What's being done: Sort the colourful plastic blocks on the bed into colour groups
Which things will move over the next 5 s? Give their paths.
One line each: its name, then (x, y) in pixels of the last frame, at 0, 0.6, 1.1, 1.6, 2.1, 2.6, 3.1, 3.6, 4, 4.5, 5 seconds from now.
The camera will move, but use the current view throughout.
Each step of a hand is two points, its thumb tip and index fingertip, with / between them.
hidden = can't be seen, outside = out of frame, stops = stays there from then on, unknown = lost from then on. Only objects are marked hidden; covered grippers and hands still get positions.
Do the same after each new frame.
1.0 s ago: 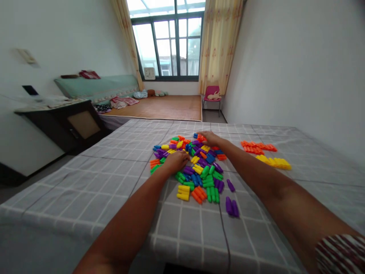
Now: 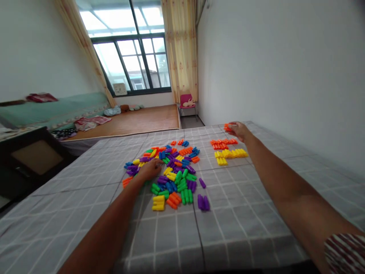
orange plastic block: (229, 128) (234, 140) stops
orange plastic block: hidden hidden hidden (159, 152) (160, 152) (183, 145) (190, 151) (234, 140) (229, 139) stops
left hand: (160, 168)/(164, 164) (169, 159)/(171, 155) (164, 159)/(168, 156) (146, 146)/(148, 148) (161, 147)/(160, 145) (186, 144)/(186, 144) (195, 156)/(196, 150) (172, 149)/(172, 146) (172, 151)/(172, 149) (170, 151)/(171, 149) (162, 148)/(162, 146)
right hand: (228, 127)/(228, 124) (236, 137)/(235, 135) (237, 136)/(237, 138) (220, 130)/(217, 129) (209, 141)/(203, 139) (200, 147)/(193, 141) (195, 165)/(187, 156) (232, 142)/(233, 137) (226, 140)/(228, 137) (228, 138)/(228, 135) (227, 137)/(227, 132)

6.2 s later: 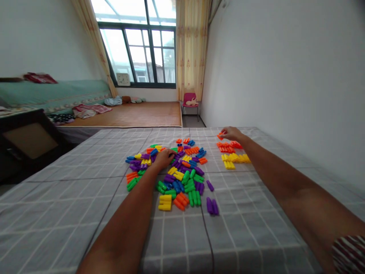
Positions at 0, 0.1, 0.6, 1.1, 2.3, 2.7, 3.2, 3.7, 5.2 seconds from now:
orange plastic block: (221, 135) (227, 138) (228, 142) hidden hidden hidden hidden hidden hidden
orange plastic block: (186, 141) (186, 141) (186, 141) (186, 141) (186, 141) (208, 146) (222, 139) (221, 144) (221, 144)
left hand: (174, 156)/(178, 155) (174, 156)/(177, 155) (174, 155)/(177, 155) (175, 156)/(174, 156) (170, 154)/(169, 157) (171, 154)/(169, 157) (170, 154)/(169, 158) (169, 153)/(170, 154) (192, 156)/(189, 154)
right hand: (220, 137)/(220, 135) (226, 139)/(228, 137) (226, 142)/(229, 140) (193, 149)/(195, 149) (206, 147)/(203, 146) (211, 148)/(207, 144) (224, 141)/(220, 137) (223, 145)/(217, 138) (194, 160)/(192, 149)

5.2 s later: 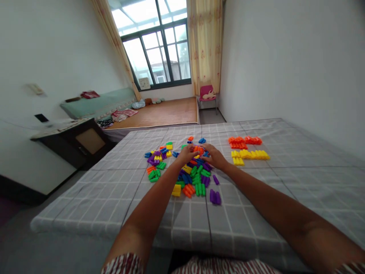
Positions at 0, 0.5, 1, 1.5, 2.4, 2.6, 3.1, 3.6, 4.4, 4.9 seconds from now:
orange plastic block: hidden hidden hidden hidden (200, 151) (200, 151) (199, 150) (250, 142) (246, 145) (246, 145)
orange plastic block: hidden hidden hidden hidden hidden (191, 150) (191, 150) (191, 150) (190, 151) (202, 149)
left hand: (200, 153)/(198, 151) (181, 150)/(183, 148) (180, 153)/(183, 152) (185, 157)/(188, 156) (185, 158)/(187, 157) (179, 157)/(183, 156) stops
right hand: (202, 156)/(200, 147) (243, 143)/(241, 138) (255, 145)/(251, 142) (247, 130)/(245, 129) (234, 143)/(233, 143) (208, 150)/(206, 149) (200, 153)/(199, 150) (251, 139)/(254, 141) (197, 150)/(195, 149) (200, 151)/(202, 147)

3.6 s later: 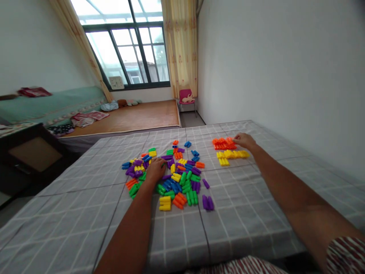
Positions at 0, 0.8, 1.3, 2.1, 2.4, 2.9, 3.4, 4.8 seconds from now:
orange plastic block: (178, 155) (177, 156) (189, 153) (223, 145) (232, 148) stops
yellow plastic block: (176, 177) (176, 177) (176, 177) (176, 177) (176, 177) (176, 177) (176, 177) (171, 166)
left hand: (165, 165)/(168, 163) (165, 166)/(168, 164) (163, 165)/(167, 164) (157, 159)/(161, 153) (133, 159)/(136, 153) (146, 159)/(147, 153) (135, 160)/(133, 153) (169, 165)/(170, 168)
right hand: (233, 140)/(235, 141) (184, 155)/(181, 154) (187, 156)/(189, 151) (216, 141)/(222, 142) (199, 152)/(201, 152) (181, 165)/(183, 165) (164, 165)/(165, 165) (184, 167)/(183, 166)

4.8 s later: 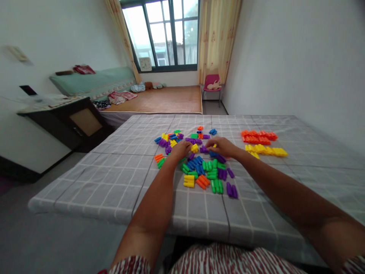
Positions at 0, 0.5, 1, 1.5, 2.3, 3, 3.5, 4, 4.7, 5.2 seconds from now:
green plastic block: (209, 165) (211, 153) (295, 138) (291, 148) stops
green plastic block: (212, 174) (212, 174) (212, 174) (212, 174) (212, 174) (212, 171) (241, 134) (305, 146) (298, 155) (298, 157)
right hand: (209, 151)/(207, 150) (209, 156)/(208, 153) (289, 134)/(289, 138) (293, 143)/(294, 149) (295, 139)/(300, 137) (215, 179)/(207, 172) (244, 133)/(244, 129) (310, 144)/(311, 145) (300, 152)/(301, 153) (241, 147)/(238, 146)

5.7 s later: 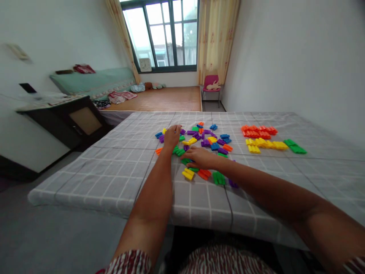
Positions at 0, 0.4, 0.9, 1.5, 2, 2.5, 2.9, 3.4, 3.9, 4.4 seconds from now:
green plastic block: (177, 151) (177, 151) (174, 147) (256, 119) (308, 147) (305, 150) stops
yellow plastic block: (188, 174) (182, 179) stops
left hand: (180, 127)/(183, 130) (166, 129)/(169, 125) (165, 129)/(167, 126) (170, 130)/(171, 128) (171, 130)/(171, 129) (170, 130)/(172, 128) (155, 130)/(155, 125) (153, 132)/(153, 127) (139, 131)/(136, 125) (170, 127)/(172, 123)
right hand: (188, 165)/(183, 160) (191, 146)/(191, 143) (176, 153)/(174, 145) (255, 127)/(252, 118) (312, 151)/(301, 144) (313, 139)/(306, 129) (209, 141)/(203, 140) (177, 128)/(173, 124) (163, 154)/(158, 151) (214, 140)/(211, 142)

